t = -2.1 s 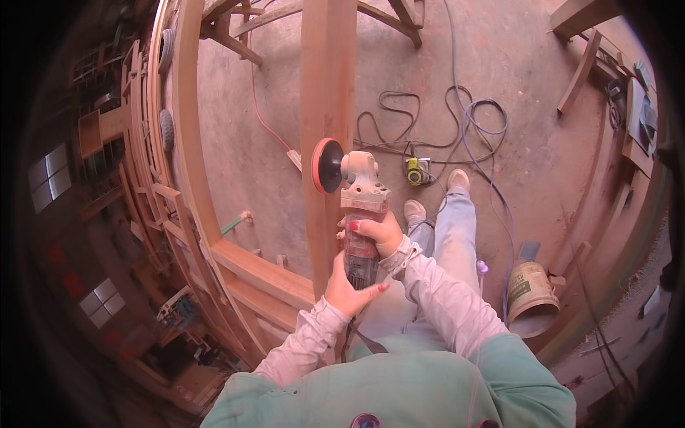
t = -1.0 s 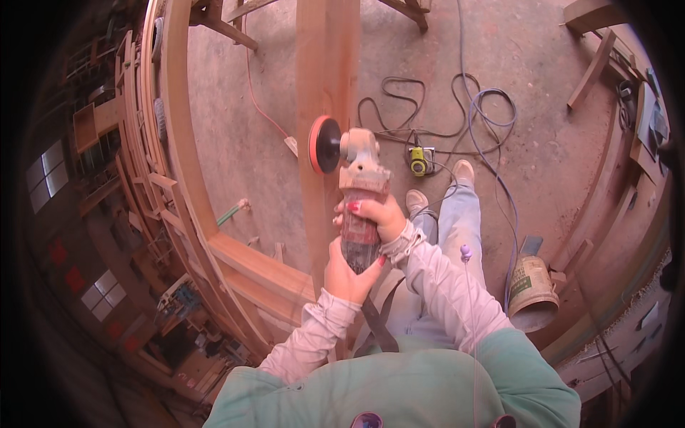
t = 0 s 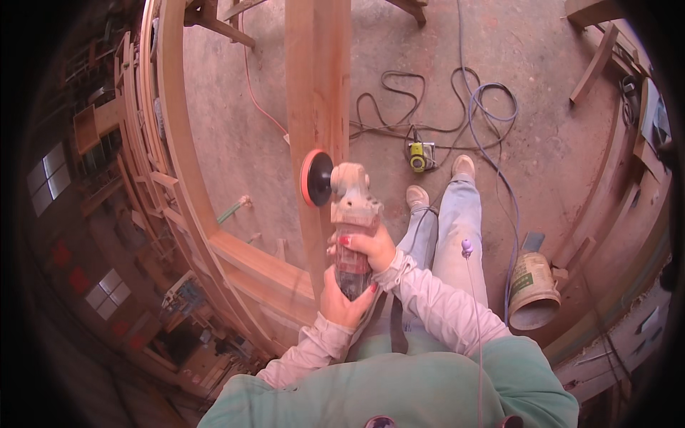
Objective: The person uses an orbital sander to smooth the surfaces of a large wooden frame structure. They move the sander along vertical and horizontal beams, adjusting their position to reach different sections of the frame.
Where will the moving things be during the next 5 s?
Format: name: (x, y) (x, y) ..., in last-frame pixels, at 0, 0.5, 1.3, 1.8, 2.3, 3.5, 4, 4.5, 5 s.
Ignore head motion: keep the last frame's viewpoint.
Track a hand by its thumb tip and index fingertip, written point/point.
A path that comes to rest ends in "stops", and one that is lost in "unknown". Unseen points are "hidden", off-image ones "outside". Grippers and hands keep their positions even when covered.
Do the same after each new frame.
angle grinder sander with orange disc: (351, 216) (352, 178) (399, 222) (388, 211) (375, 178) (499, 146) (482, 189) (449, 221) (394, 293)
left hand: (371, 285)/(345, 262) (370, 255)/(343, 228) (403, 297)/(378, 264) (397, 281)/(373, 254) (389, 244)/(362, 221) (383, 270)/(368, 244) (458, 269)/(457, 230) (455, 293)/(426, 257) (398, 335)/(383, 317)
right hand: (348, 236)/(339, 214) (347, 199)/(338, 181) (391, 244)/(385, 226) (385, 226)/(377, 215) (372, 186)/(363, 178) (508, 130)/(491, 127) (496, 168)/(482, 170) (456, 209)/(443, 206) (392, 299)/(384, 293)

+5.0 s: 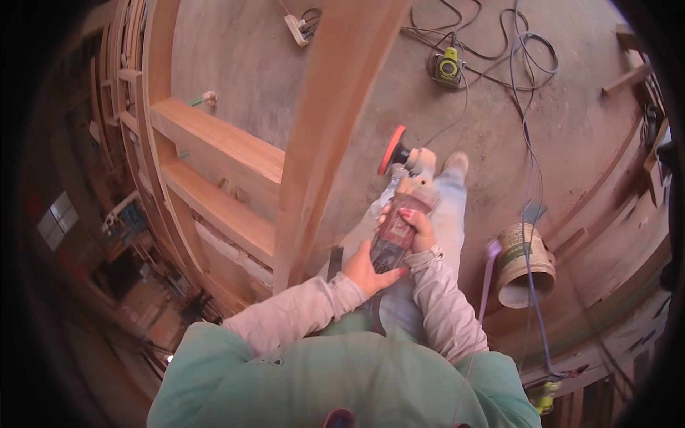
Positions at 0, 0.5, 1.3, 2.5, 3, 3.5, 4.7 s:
angle grinder sander with orange disc: (406, 205) (361, 188) (350, 205) (355, 243) (353, 252) (327, 269) (339, 229)
left hand: (402, 274)/(377, 244) (355, 259)/(339, 232) (348, 268)/(334, 241) (359, 298)/(344, 275) (353, 294)/(335, 272) (331, 308)/(315, 290) (336, 273)/(320, 254)
right hand: (405, 212)/(389, 204) (358, 204)/(350, 183) (346, 227)/(343, 199) (353, 259)/(347, 242) (348, 266)/(345, 251) (324, 286)/(320, 269) (331, 248)/(329, 227)

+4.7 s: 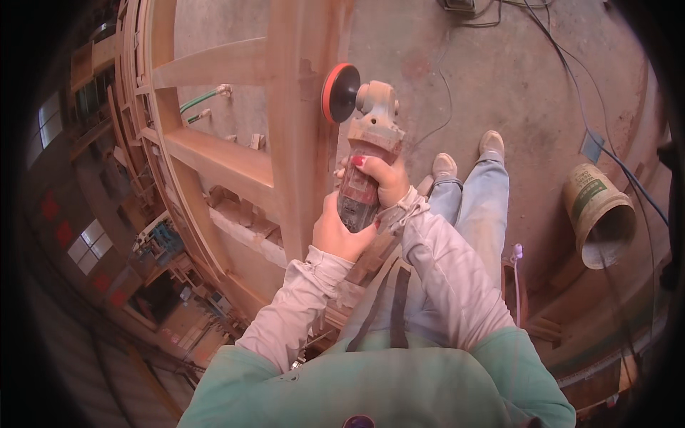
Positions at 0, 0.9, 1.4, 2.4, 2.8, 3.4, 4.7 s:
angle grinder sander with orange disc: (367, 146) (366, 222) (353, 224) (356, 228) (358, 223) (366, 157) (399, 217)
left hand: (374, 221)/(346, 196) (375, 286)/(348, 257) (363, 285)/(337, 260) (367, 288)/(342, 262) (370, 282)/(344, 258) (372, 231)/(346, 202) (400, 290)/(371, 259)
right hand: (358, 166)/(353, 146) (361, 242)/(356, 223) (347, 247)/(341, 228) (349, 248)/(343, 226) (353, 239)/(348, 220) (359, 175)/(351, 162) (387, 240)/(383, 220)

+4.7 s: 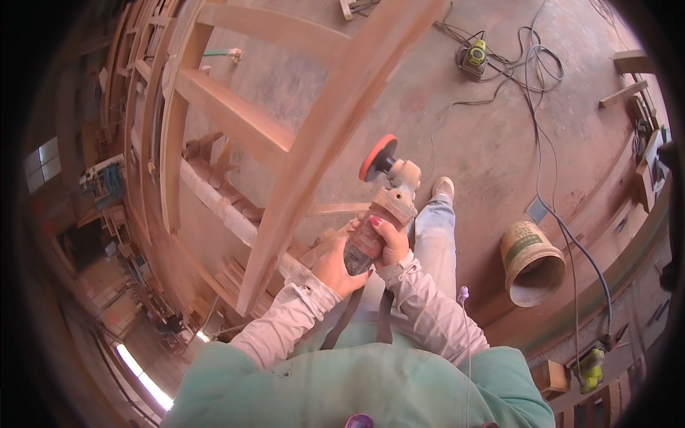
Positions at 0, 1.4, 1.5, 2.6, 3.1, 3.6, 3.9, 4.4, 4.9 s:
angle grinder sander with orange disc: (383, 209) (343, 155) (341, 162) (358, 129) (342, 169) (326, 219) (366, 231) (388, 252) (346, 291)
left hand: (365, 270)/(347, 239) (334, 221)/(316, 185) (332, 227)/(314, 190) (340, 209)/(321, 174) (330, 243)/(312, 208) (328, 286)/(305, 257) (358, 306)/(334, 272) (385, 323)/(362, 292) (365, 341)/(344, 307)
right hand: (374, 221)/(371, 207) (341, 158)/(340, 143) (337, 165)/(338, 148) (346, 143)/(341, 132) (335, 182)/(329, 168) (323, 232)/(316, 219) (361, 248)/(352, 237) (383, 259)/(369, 256) (340, 296)/(337, 287)

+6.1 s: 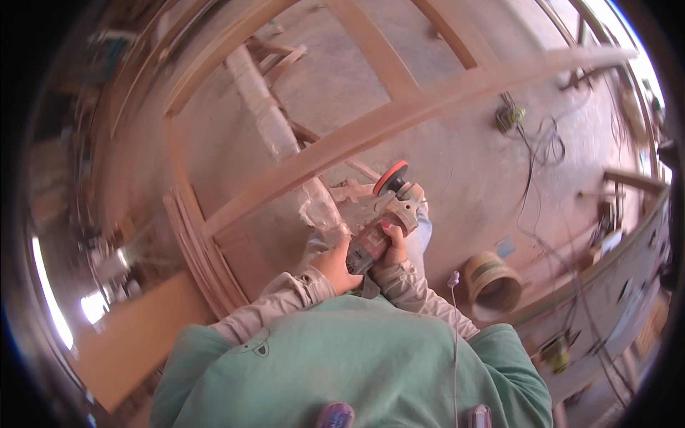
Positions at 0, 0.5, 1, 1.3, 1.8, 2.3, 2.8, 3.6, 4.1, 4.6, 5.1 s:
angle grinder sander with orange disc: (385, 221) (343, 210) (337, 191) (373, 173) (377, 172) (370, 177) (360, 181) (345, 191) (341, 200) (330, 231) (244, 253)
left hand: (361, 274)/(348, 242) (312, 251)/(308, 220) (308, 231)/(306, 202) (340, 212)/(339, 186) (341, 212)/(342, 187) (339, 217)/(338, 191) (332, 223)/(330, 195) (320, 232)/(317, 204) (318, 240)/(313, 212) (301, 269)/(297, 238) (234, 294)/(225, 269)
right hand: (385, 225)/(374, 220) (335, 215)/(329, 207) (331, 197)/(330, 187) (368, 179)/(365, 168) (368, 179)/(366, 170) (365, 183)/(364, 171) (356, 187)/(357, 176) (341, 198)/(339, 185) (338, 207)/(334, 196) (320, 239)/(320, 225) (236, 262)/(237, 252)

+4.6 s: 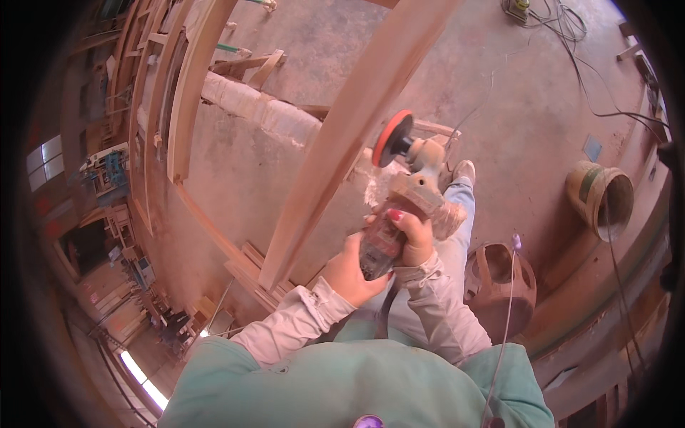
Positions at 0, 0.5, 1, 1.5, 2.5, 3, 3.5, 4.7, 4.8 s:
angle grinder sander with orange disc: (404, 200) (308, 284) (299, 301) (330, 246) (334, 232) (331, 246) (324, 282) (309, 271) (306, 280)
left hand: (387, 273)/(364, 233) (315, 338)/(294, 312) (305, 345)/(288, 325) (322, 291)/(309, 268) (327, 278)/(313, 255) (327, 289)/(313, 267) (323, 321)/(308, 300) (304, 309)/(294, 289) (304, 315)/(294, 296)
right hand: (395, 215)/(386, 198) (300, 299)/(298, 285) (294, 315)/(292, 299) (322, 260)/(320, 247) (327, 248)/(324, 234) (326, 258)/(323, 243) (319, 295)/(316, 283) (301, 285)/(301, 273) (298, 292)/(300, 278)

